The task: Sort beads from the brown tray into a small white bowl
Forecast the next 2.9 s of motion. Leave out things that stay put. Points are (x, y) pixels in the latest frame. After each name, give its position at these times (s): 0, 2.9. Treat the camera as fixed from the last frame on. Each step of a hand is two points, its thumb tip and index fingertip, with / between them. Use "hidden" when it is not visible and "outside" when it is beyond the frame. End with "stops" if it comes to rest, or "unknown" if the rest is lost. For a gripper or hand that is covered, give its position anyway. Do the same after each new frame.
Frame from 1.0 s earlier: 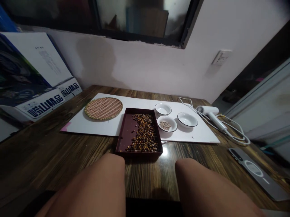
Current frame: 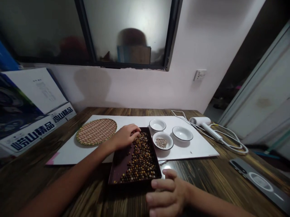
left hand: (139, 135)/(141, 135) (146, 140)/(147, 140)
right hand: outside/(148, 213) (144, 208)/(135, 201)

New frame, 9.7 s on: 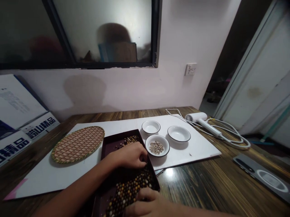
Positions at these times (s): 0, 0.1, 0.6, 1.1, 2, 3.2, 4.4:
small round bead: hidden hidden hidden hidden hidden (142, 142) (153, 132)
left hand: (144, 164)/(145, 166) (144, 163)/(145, 165) (146, 146)/(146, 147) (146, 145)/(149, 142) (139, 138)/(139, 140) (136, 138)/(139, 138) (132, 137)/(130, 136)
right hand: outside outside outside outside (122, 175)/(124, 160) (148, 143)/(142, 145) (158, 133)/(153, 134)

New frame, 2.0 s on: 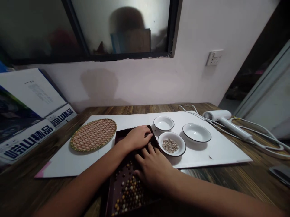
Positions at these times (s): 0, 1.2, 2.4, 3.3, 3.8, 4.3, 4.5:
small round bead: hidden (156, 138) (169, 128) hidden hidden hidden hidden
left hand: (152, 134)/(151, 136) (149, 134)/(152, 134) (144, 132)/(141, 130) stops
right hand: (135, 170)/(137, 155) (162, 140)/(155, 141) (174, 130)/(168, 130) (173, 125)/(168, 126) unknown

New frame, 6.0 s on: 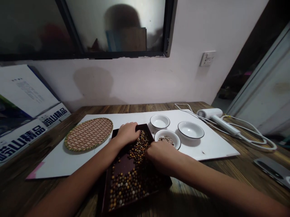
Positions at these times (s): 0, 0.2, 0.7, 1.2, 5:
small round bead: hidden (143, 158) (155, 134) hidden hidden
left hand: (140, 130)/(137, 129) (140, 130)/(137, 130) (140, 130)/(137, 130) (140, 130)/(137, 130) (108, 154)/(116, 142)
right hand: (154, 158)/(152, 162) (153, 161)/(152, 164) (162, 136)/(158, 137) (148, 173)/(146, 173) (164, 170)/(154, 164)

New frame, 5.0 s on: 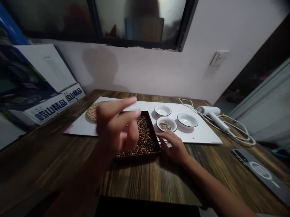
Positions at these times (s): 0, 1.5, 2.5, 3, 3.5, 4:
left hand: (132, 116)/(136, 110) (127, 111)/(127, 112) stops
right hand: (161, 140)/(155, 135) (147, 146)/(143, 143) (165, 120)/(167, 123) (143, 142)/(141, 141) (147, 145)/(143, 146) (159, 122)/(157, 118)

